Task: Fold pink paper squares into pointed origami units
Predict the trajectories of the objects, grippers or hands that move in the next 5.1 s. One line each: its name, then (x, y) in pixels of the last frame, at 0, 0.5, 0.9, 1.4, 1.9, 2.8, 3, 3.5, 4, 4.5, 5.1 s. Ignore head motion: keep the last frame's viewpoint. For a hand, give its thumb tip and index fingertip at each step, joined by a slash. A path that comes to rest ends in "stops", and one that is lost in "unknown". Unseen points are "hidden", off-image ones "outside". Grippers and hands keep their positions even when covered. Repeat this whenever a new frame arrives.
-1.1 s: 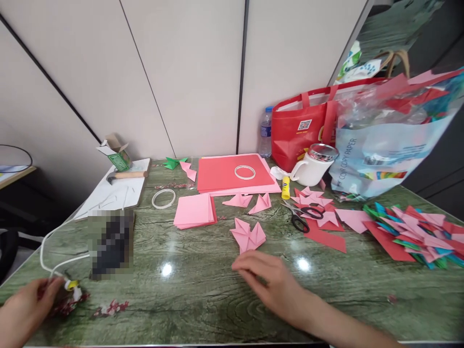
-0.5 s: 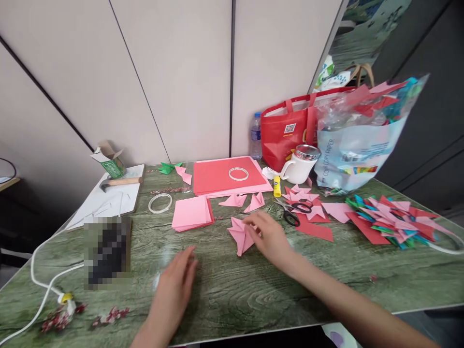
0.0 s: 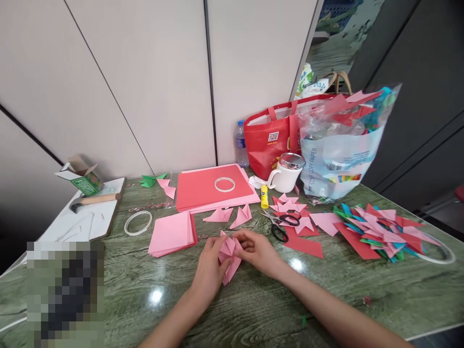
black smartphone: (69, 293) (69, 293) (78, 278) (77, 266) (76, 253) (85, 249) (85, 246) (84, 259) (84, 259) (84, 259) (83, 247)
left hand: (227, 260)/(230, 238) (229, 254)/(224, 239) (109, 277)/(70, 300) unknown
right hand: (234, 253)/(231, 241) (232, 250)/(235, 241) (234, 244)/(234, 246) (235, 243)/(234, 245) (234, 243)/(235, 245) (234, 242)/(235, 245) (234, 242)/(235, 244) (235, 245)/(235, 235) (233, 254)/(234, 237) (237, 243)/(235, 245) (235, 245)/(233, 243)

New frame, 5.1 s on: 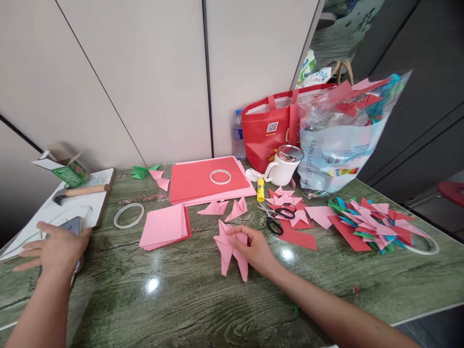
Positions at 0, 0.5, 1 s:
pink folded origami piece: (232, 248) (223, 249) (221, 248)
black smartphone: (64, 244) (69, 253) (69, 253)
left hand: (96, 224)/(36, 226) (225, 237)/(223, 241) (220, 238)/(221, 237)

